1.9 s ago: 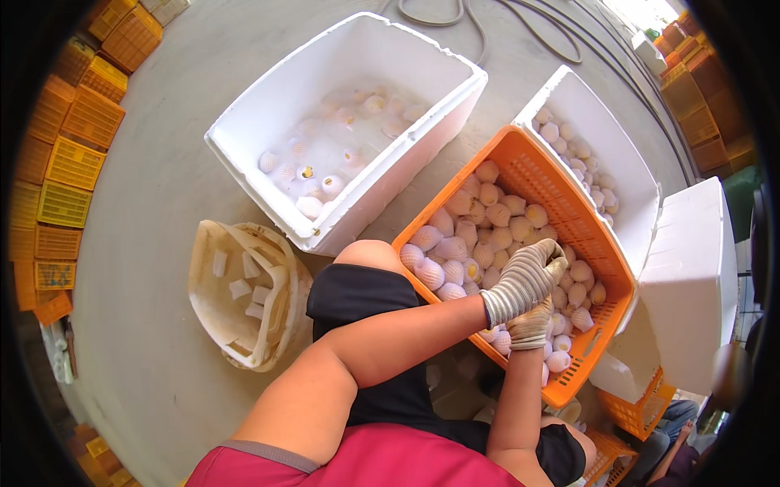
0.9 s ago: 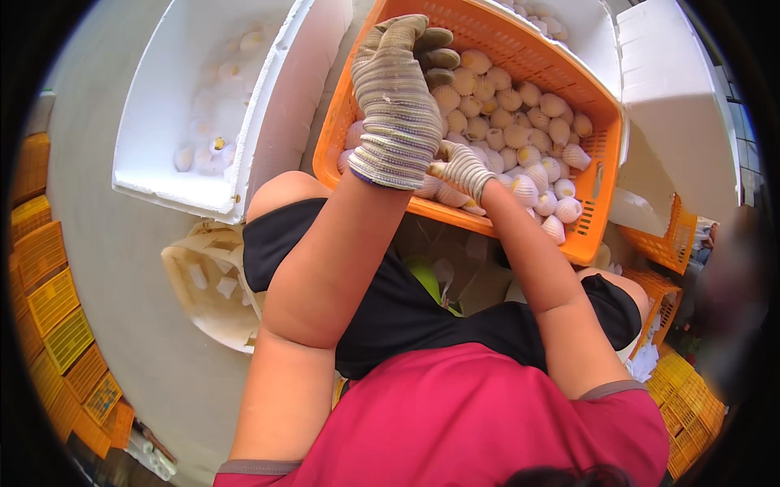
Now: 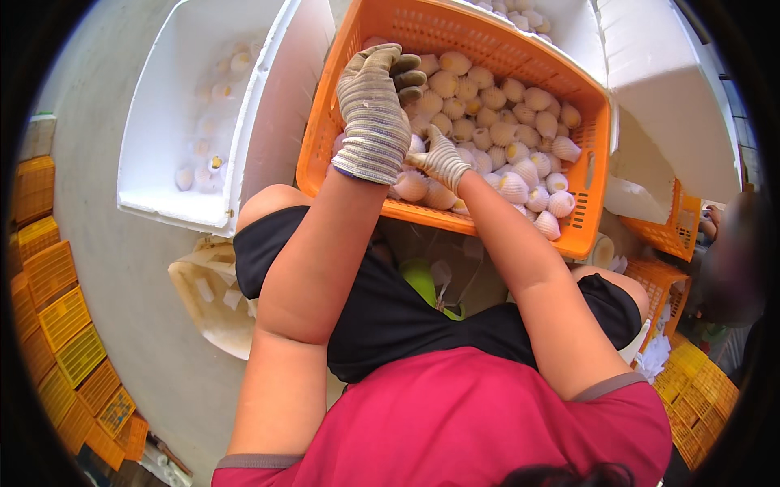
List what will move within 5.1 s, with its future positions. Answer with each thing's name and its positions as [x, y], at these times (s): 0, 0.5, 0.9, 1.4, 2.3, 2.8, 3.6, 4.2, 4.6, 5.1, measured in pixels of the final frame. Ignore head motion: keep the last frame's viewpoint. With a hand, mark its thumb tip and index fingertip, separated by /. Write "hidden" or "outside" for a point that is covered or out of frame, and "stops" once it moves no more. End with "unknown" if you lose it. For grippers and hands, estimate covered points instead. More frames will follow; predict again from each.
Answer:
yellow fruit in white foam net: [413, 147] [474, 135] [498, 141] [483, 140] stops
left hand: [386, 49]/[392, 49] [472, 102]/[476, 112] [489, 122]/[500, 125] [475, 120]/[489, 130] [477, 118]/[476, 118] [475, 128]/[472, 128] [482, 138]/[477, 138] [484, 143]/[468, 137] [485, 133]/[467, 106] [483, 167]/[472, 109]
right hand: [401, 158]/[413, 135] [488, 154]/[487, 116] [518, 139]/[519, 131] [507, 134]/[503, 129] [490, 149]/[498, 127] [469, 156]/[483, 122] [495, 147]/[496, 126] [489, 144]/[491, 126] [520, 141]/[505, 124] [505, 143]/[496, 126]

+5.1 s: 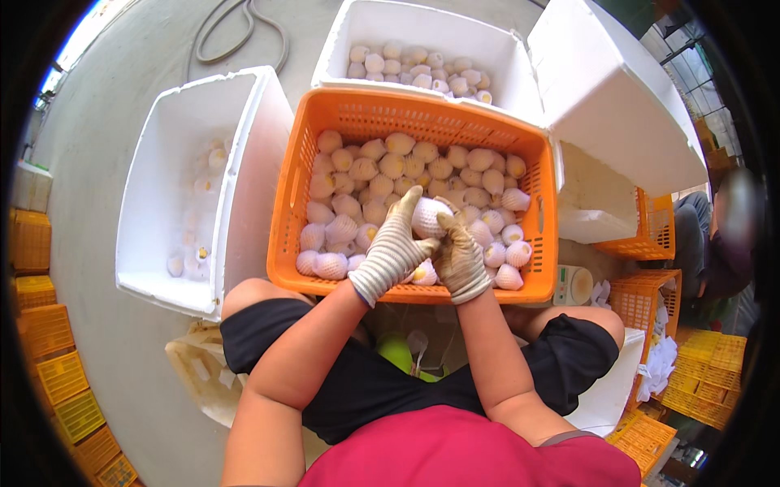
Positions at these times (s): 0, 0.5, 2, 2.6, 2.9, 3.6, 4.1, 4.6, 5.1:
yellow fruit in white foam net: hidden hidden [426, 224] [439, 233] [423, 221] [420, 228] [416, 227] [440, 237] [436, 228]
left hand: [431, 240]/[414, 189] [408, 192]/[387, 178] [406, 193]/[402, 184] [443, 242]/[442, 215] [429, 212]/[425, 208] [412, 208]/[424, 219] [413, 205]/[426, 218] [440, 214]/[430, 270] [416, 204]/[427, 259]
right hand: [444, 215]/[438, 200] [460, 208]/[440, 201] [438, 213]/[417, 220] [461, 218]/[439, 225] [422, 230]/[438, 220] [441, 222]/[440, 226] [434, 226]/[434, 231] [467, 213]/[433, 212] [473, 216]/[437, 204]

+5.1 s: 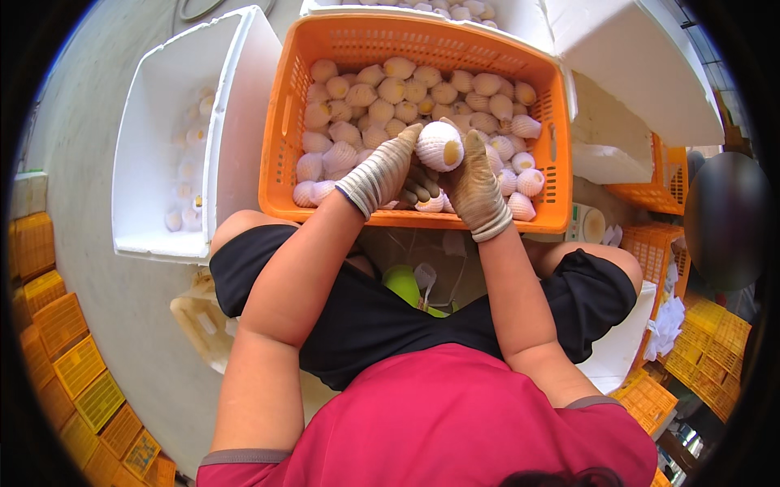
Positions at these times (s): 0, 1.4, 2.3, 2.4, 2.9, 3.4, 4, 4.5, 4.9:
left hand: [417, 122]/[431, 181] [406, 121]/[413, 141] [440, 138]/[436, 134] [443, 144]/[438, 133] [443, 151]/[443, 126] [440, 143]/[449, 131] [442, 141]/[453, 129] [447, 162]/[448, 124] [419, 106]/[444, 124]
right hand: [480, 131]/[439, 122] [456, 130]/[416, 130] [463, 133]/[450, 136] [458, 133]/[450, 139] [454, 133]/[453, 145] [463, 133]/[456, 146] [472, 134]/[460, 138] [469, 134]/[456, 137] [467, 130]/[443, 131]

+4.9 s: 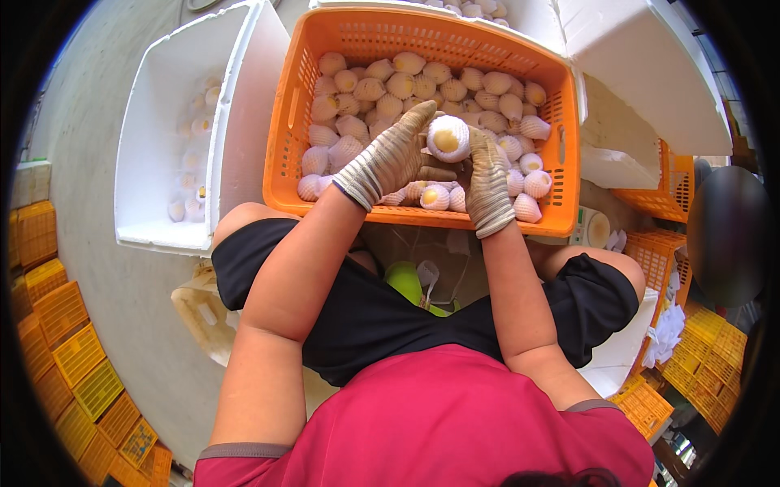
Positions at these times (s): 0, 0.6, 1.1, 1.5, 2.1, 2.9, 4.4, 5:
yellow fruit in white foam net: [448, 139] [449, 140] [449, 141] [431, 135] [432, 136] [481, 37] hidden [599, 228]
left hand: [428, 103]/[453, 122] [445, 133]/[454, 131] [449, 151]/[458, 133] [429, 110]/[441, 125] [423, 105]/[444, 114] [395, 92]/[396, 92] [433, 203]/[428, 194] [429, 204]/[422, 194]
right hand: [476, 129]/[452, 129] [478, 130]/[457, 123] [474, 133]/[456, 130] [461, 139]/[464, 117] [413, 167]/[450, 109] [489, 29]/[471, 34] [596, 232]/[609, 234] [593, 225]/[617, 229]

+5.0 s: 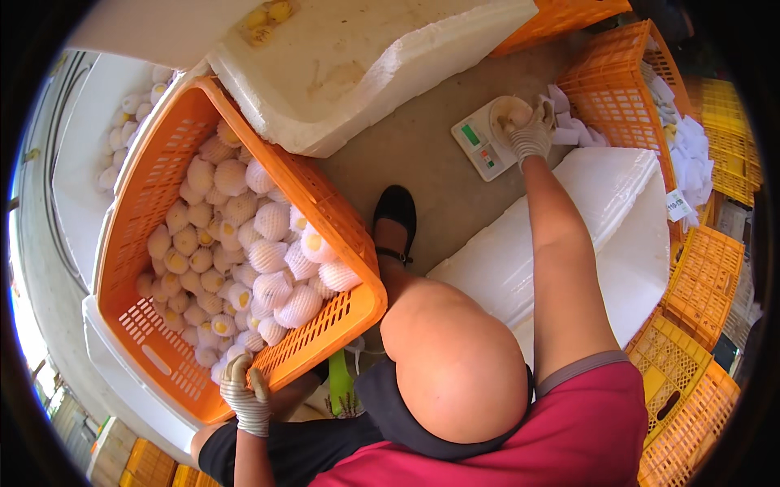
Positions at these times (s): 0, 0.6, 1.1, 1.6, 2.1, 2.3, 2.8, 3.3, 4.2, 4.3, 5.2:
yellow fruit in white foam net: [514, 116] [515, 115] [508, 121] [443, 130] [509, 203] [541, 207] [581, 238] [552, 241] hidden hidden hidden
left hand: [256, 368]/[249, 359] [256, 369]/[248, 360] [257, 371]/[253, 367] [244, 354]/[244, 353] [240, 341]/[240, 343] [241, 337]/[240, 340] [240, 337]/[239, 338] [245, 338]/[243, 338] [207, 341]/[212, 334] [214, 336]/[215, 327] [231, 397]/[229, 359]
right hand: [504, 120]/[540, 97] [502, 112]/[541, 95] [499, 130]/[516, 112] [468, 116]/[450, 116] [541, 196]/[516, 182] [572, 207]/[544, 189] [609, 241]/[589, 220] [572, 230]/[555, 231] [283, 330]/[277, 283] [268, 310]/[267, 264] [250, 388]/[225, 364]

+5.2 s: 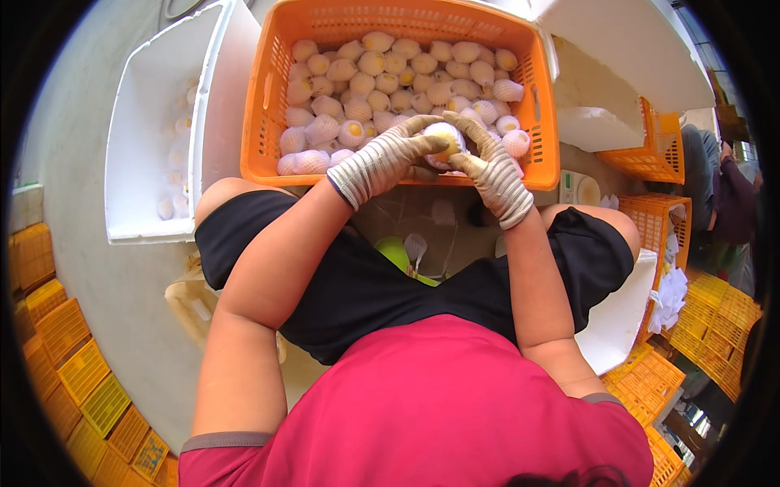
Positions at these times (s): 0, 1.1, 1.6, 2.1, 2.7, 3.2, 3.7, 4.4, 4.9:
yellow fruit in white foam net: [442, 144] [438, 156] [438, 155] [438, 156] [444, 160] [433, 141] [426, 140] [441, 146] [440, 21]
left hand: [447, 140]/[452, 127] [432, 174]/[447, 146] [432, 172]/[447, 135] [430, 155]/[437, 125] [439, 142]/[440, 140] [419, 123]/[419, 128] [408, 120]/[410, 126] [421, 112]/[418, 118] [377, 86]/[381, 91]
right hand: [452, 155]/[447, 125] [448, 150]/[453, 139] [426, 171]/[439, 134] [449, 141]/[437, 138] [474, 128]/[435, 148] [445, 145]/[438, 135] [444, 142]/[433, 139] [475, 120]/[428, 126] [469, 8]/[439, 13]

